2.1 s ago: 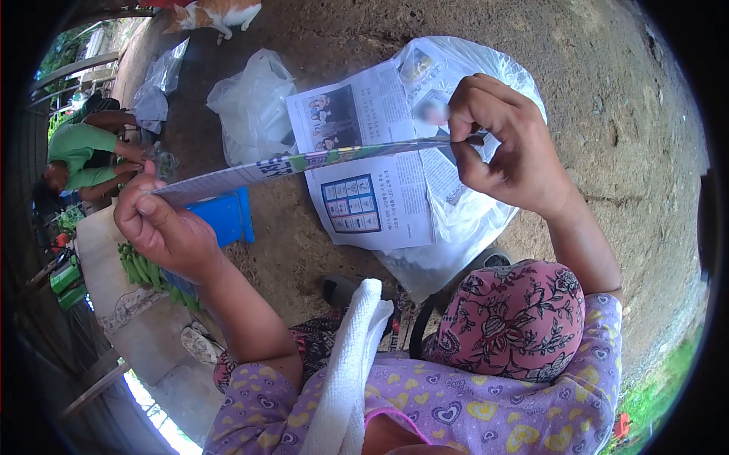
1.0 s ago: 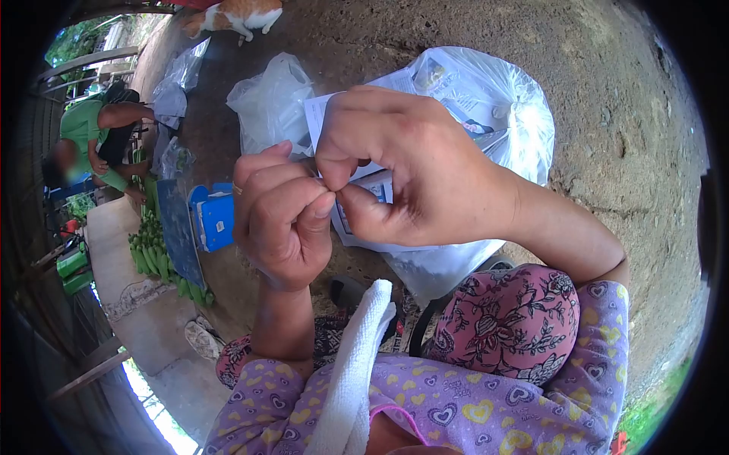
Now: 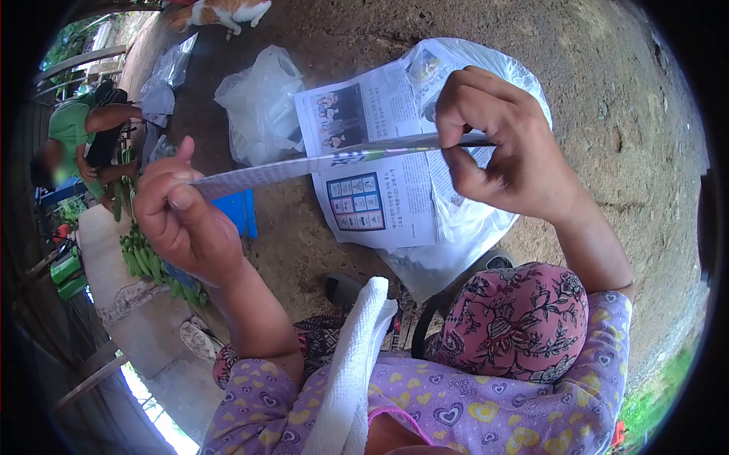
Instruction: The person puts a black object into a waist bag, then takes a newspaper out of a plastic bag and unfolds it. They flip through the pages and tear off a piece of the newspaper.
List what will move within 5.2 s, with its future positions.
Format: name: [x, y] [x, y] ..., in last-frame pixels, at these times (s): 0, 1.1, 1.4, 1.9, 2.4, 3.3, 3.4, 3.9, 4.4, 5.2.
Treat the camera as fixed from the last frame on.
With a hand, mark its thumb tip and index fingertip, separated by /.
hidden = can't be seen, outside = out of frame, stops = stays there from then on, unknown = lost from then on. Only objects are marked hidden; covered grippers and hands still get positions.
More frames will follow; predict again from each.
folded newspaper section: [336, 159] [344, 163] [359, 162] [391, 150] [369, 137] [411, 145] [428, 149] [429, 153] [430, 153] [453, 136]
left hand: [179, 193]/[178, 173] [342, 171]/[330, 169] [349, 164]/[336, 163] [360, 158]/[347, 150] [200, 155]/[203, 144] [309, 93]/[285, 81] [341, 127]/[324, 122] [387, 155]/[389, 159] [409, 152]/[407, 144] [393, 147]/[397, 145]
right hand: [460, 150]/[457, 136] [362, 165]/[355, 141] [372, 174]/[368, 154] [386, 163]/[384, 139] [482, 135]/[482, 125] [443, 119]/[435, 113] [456, 126]/[456, 109] [428, 164]/[433, 133] [436, 150]/[437, 142] [521, 114]/[512, 108]

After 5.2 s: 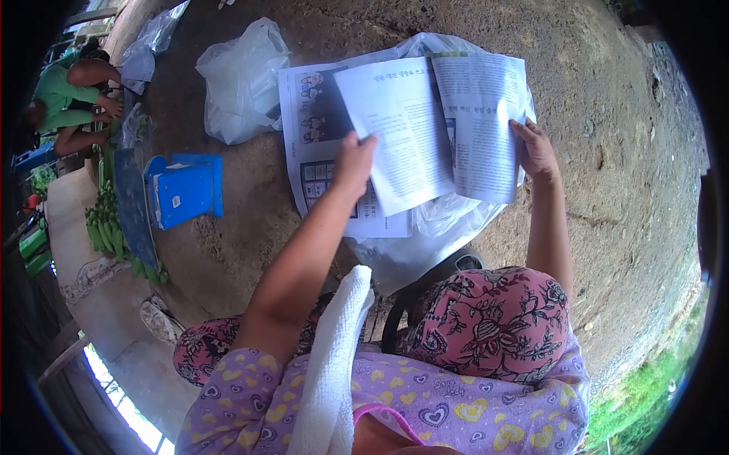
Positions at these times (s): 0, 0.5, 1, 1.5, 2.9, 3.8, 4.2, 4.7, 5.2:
folded newspaper section: [439, 131] [421, 142] [404, 143] [375, 136] [412, 140] [421, 141] [424, 152] [428, 153] [417, 165]
left hand: [376, 135]/[380, 133] [338, 144]/[342, 142] [345, 148]/[348, 141] [354, 148]/[362, 141] [414, 145]/[410, 127] [382, 137]/[387, 131] [338, 150]/[342, 145] [348, 147]/[356, 133] [405, 139]/[405, 138]
right hand: [511, 120]/[502, 113] [510, 130]/[506, 125] [435, 125]/[424, 126] [378, 133]/[370, 139] [413, 122]/[414, 130] [465, 124]/[455, 113] [510, 139]/[506, 137] [513, 130]/[502, 134] [423, 144]/[417, 146]

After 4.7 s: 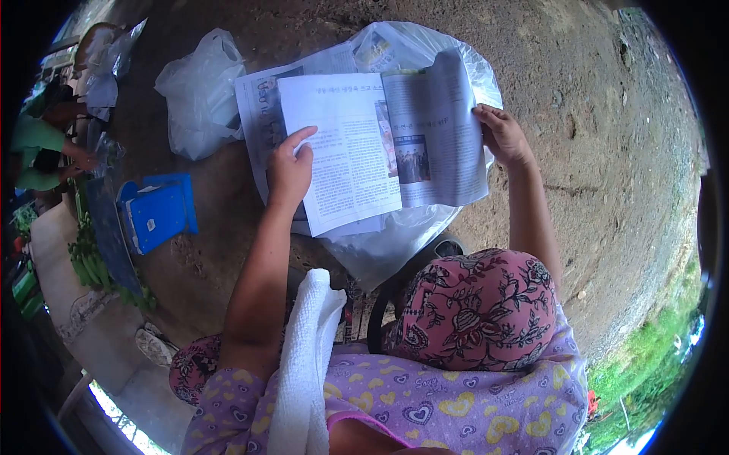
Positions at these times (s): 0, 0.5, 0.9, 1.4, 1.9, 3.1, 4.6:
folded newspaper section: [390, 142] [377, 155] [389, 142] [388, 139] [381, 134] [385, 135] [393, 169]
left hand: [309, 147]/[315, 132] [362, 131]/[362, 130] [319, 132]/[321, 136] [289, 143]/[293, 142] [302, 125]/[308, 127] [321, 120]/[328, 123] [376, 112]/[369, 88]
right hand: [476, 108]/[465, 113] [381, 134]/[376, 137] [462, 105]/[457, 106] [481, 107]/[477, 107] [459, 96]/[446, 74] [442, 92]/[441, 87] [383, 98]/[387, 94]

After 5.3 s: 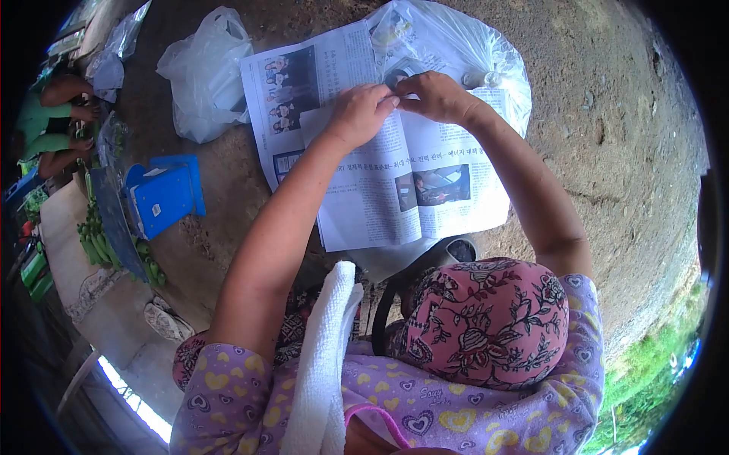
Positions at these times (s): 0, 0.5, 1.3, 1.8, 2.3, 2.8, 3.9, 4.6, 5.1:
folded newspaper section: [408, 168] [403, 176] [390, 169] [383, 158] [376, 170] [335, 158] [373, 121] [316, 129] [316, 129]
torn half of the newspaper pages: hidden hidden hidden hidden hidden [449, 187] [496, 128] [564, 164] [389, 128]
left hand: [393, 100]/[388, 98] [387, 100]/[382, 103] [381, 126]/[386, 102] [383, 125]/[386, 91] [381, 127]/[383, 91] [383, 123]/[386, 90] [382, 139]/[390, 111] [381, 138]/[384, 109] [332, 119]/[375, 111]
right hand: [401, 103]/[403, 97] [394, 108]/[399, 103] [504, 95]/[493, 93] [485, 119]/[482, 118] [492, 151]/[485, 150] [489, 196]/[482, 193] [525, 153]/[524, 150] [564, 201]/[562, 194] [409, 123]/[422, 84]

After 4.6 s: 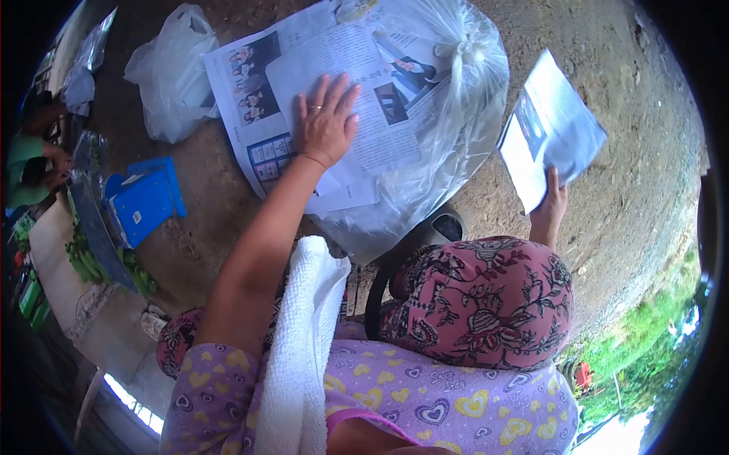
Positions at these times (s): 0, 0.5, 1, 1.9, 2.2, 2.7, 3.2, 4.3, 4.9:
torn half of the newspaper pages: [549, 131] [362, 105] [397, 101] [380, 110] [379, 110] [380, 105] [397, 111] [350, 80] [350, 80]
left hand: [356, 116]/[358, 86] [303, 100]/[348, 89] [351, 110]/[368, 101] [322, 109]/[338, 110] [334, 123]/[341, 119] [332, 122]/[336, 117] [340, 118]/[344, 116] [386, 113]/[385, 86] [411, 121]/[391, 82]
right hand: [551, 169]/[548, 162] [384, 97]/[395, 57] [364, 119]/[370, 99] [433, 92]/[446, 76] [431, 93]/[446, 80] [435, 85]/[446, 69] [444, 31]/[444, 13] [398, 88]/[388, 74] [401, 96]/[390, 73]

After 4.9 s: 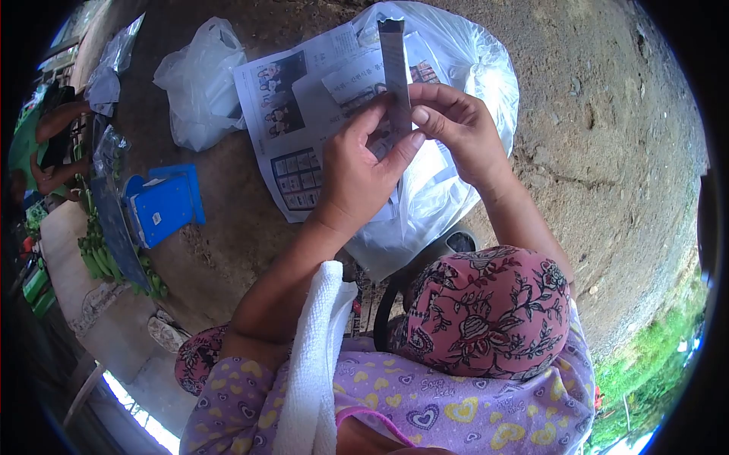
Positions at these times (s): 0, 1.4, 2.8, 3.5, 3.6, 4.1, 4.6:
single torn newspaper sheet: [398, 108] [382, 123] [389, 125] [394, 140] [399, 146] [398, 164] [389, 169]
left hand: [420, 136]/[403, 101] [396, 125]/[394, 122] [393, 121]/[380, 120] [353, 106]/[355, 99] [363, 110]/[362, 97] [384, 120]/[382, 141] [379, 121]/[371, 144]
right hand: [411, 113]/[402, 93] [407, 121]/[391, 116] [407, 130]/[396, 128] [387, 154]/[378, 134] [395, 132]/[389, 107] [398, 120]/[397, 83] [393, 119]/[374, 87]

